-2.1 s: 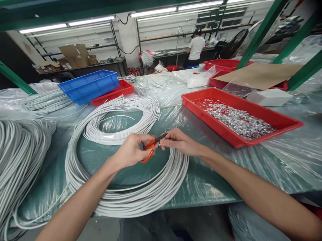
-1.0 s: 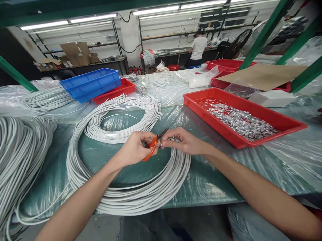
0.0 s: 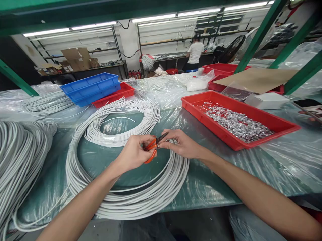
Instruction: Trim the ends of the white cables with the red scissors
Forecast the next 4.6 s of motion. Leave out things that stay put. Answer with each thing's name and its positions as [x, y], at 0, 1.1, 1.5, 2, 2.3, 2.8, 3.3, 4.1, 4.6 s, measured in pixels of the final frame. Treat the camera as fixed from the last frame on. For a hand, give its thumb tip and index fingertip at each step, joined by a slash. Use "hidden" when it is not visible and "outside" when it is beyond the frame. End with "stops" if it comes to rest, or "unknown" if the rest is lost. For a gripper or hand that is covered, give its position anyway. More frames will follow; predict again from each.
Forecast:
red-handled scissors: [152, 147] [146, 138] [149, 141] [146, 138] [149, 140] [150, 141] [151, 142] [146, 138] [150, 142]
white cable: [152, 180] [155, 179] [156, 178] [155, 179] [154, 179] [153, 176] [153, 175] stops
left hand: [152, 151]/[153, 152] [160, 140]/[153, 141] [157, 142]/[149, 148] [157, 141]/[149, 145] [157, 142]/[153, 142] [160, 143]/[149, 147] [158, 145]/[146, 149] [156, 137]/[147, 146] [158, 144]/[147, 148]
right hand: [158, 144]/[158, 149] [157, 140]/[156, 143] [158, 139]/[158, 143] [157, 139]/[156, 143] [157, 139]/[155, 143] [164, 130]/[161, 130] stops

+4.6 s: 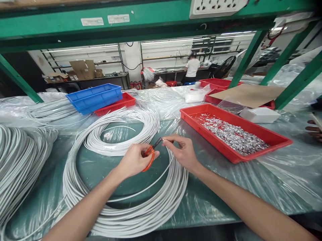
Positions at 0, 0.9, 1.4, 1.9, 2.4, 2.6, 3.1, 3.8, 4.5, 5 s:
red-handled scissors: [150, 152] [152, 154] [152, 154] [154, 156] [153, 156] [153, 155] [152, 155] [152, 155] [145, 148] [146, 148]
left hand: [158, 155]/[147, 158] [161, 155]/[149, 162] [161, 156]/[153, 162] [163, 157]/[153, 164] [163, 156]/[153, 165] [163, 156]/[153, 163] [161, 155]/[152, 164] [161, 154]/[150, 163] [153, 144]/[147, 153] [159, 148]/[154, 152]
right hand: [164, 140]/[161, 142] [163, 139]/[161, 146] [163, 142]/[162, 148] [164, 142]/[163, 147] [164, 142]/[164, 148] [165, 141]/[165, 150] [163, 143]/[163, 150] [163, 143]/[162, 148] [164, 140]/[162, 146] [159, 148]/[157, 153]

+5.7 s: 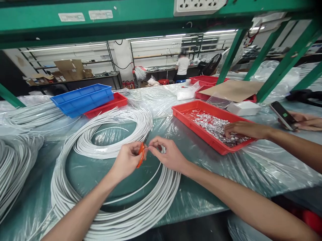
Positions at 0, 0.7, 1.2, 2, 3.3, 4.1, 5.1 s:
red-handled scissors: [142, 150] [144, 150] [146, 153] [145, 152] [133, 141] [135, 142] [129, 144]
white cable: [146, 183] [145, 185] [145, 184] [145, 184] outside [145, 226] [145, 226]
left hand: [149, 152]/[144, 156] [149, 153]/[148, 155] [144, 158]/[144, 161] [144, 155]/[143, 158] [135, 140]/[133, 145] [136, 143]/[134, 148] [140, 141]/[137, 146]
right hand: [151, 146]/[151, 149] [152, 147]/[151, 149] [153, 149]/[154, 151] [155, 146]/[154, 148] [292, 172]/[296, 203] [172, 165]/[184, 170] [136, 143]/[139, 151]

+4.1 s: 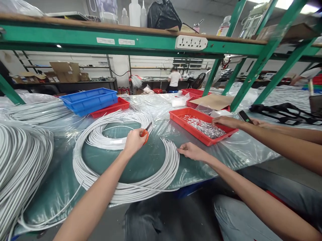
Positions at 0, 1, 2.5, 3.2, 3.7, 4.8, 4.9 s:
red-handled scissors: [146, 133] [143, 133] [148, 141] stops
white cable: hidden [163, 158] [167, 156] [167, 154] [169, 156] stops
left hand: [146, 134]/[144, 138] [153, 130]/[149, 136] [155, 142]/[146, 146] [155, 141]/[145, 146] [158, 141]/[148, 147] [157, 141]/[146, 145] [157, 141]/[149, 147]
right hand: [174, 151]/[182, 155] [150, 132]/[150, 139] [158, 131]/[156, 138] [157, 131]/[156, 138] [159, 132]/[160, 137] stops

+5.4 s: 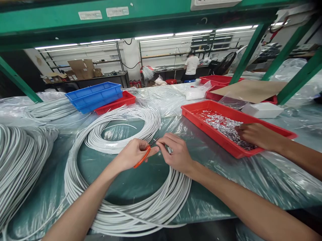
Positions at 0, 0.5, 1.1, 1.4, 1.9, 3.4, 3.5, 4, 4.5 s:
red-handled scissors: [147, 151] [147, 150] [142, 144] [143, 143] [144, 145] [143, 140] [144, 146] stops
left hand: [159, 151]/[147, 157] [159, 151]/[144, 156] [156, 143]/[148, 149] [155, 143]/[151, 144] [152, 147]/[150, 148] [149, 143]/[148, 145] [146, 149]/[146, 151] [146, 143]/[140, 147] [145, 144]/[138, 148]
right hand: [160, 142]/[158, 147] [158, 140]/[160, 148] [158, 139]/[156, 146] [155, 143]/[154, 150] [154, 145]/[155, 152] [158, 139]/[155, 149] [158, 139]/[155, 148] [155, 143]/[154, 151] [153, 145]/[153, 152]

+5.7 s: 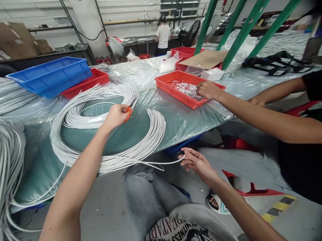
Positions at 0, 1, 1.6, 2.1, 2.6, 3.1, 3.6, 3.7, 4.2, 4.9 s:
red-handled scissors: hidden [131, 113] [118, 103] [130, 107] [127, 109] [127, 113] [130, 115] stops
white cable: [164, 163] [153, 159] hidden hidden hidden hidden hidden hidden hidden hidden
white cable: hidden [161, 144] [139, 131] [142, 119] [146, 130] [148, 127] stops
right hand: [184, 149]/[183, 149] [159, 125]/[166, 128] [121, 114]/[128, 125] [134, 112]/[139, 126] [135, 108]/[134, 113] [138, 103]/[142, 111] stops

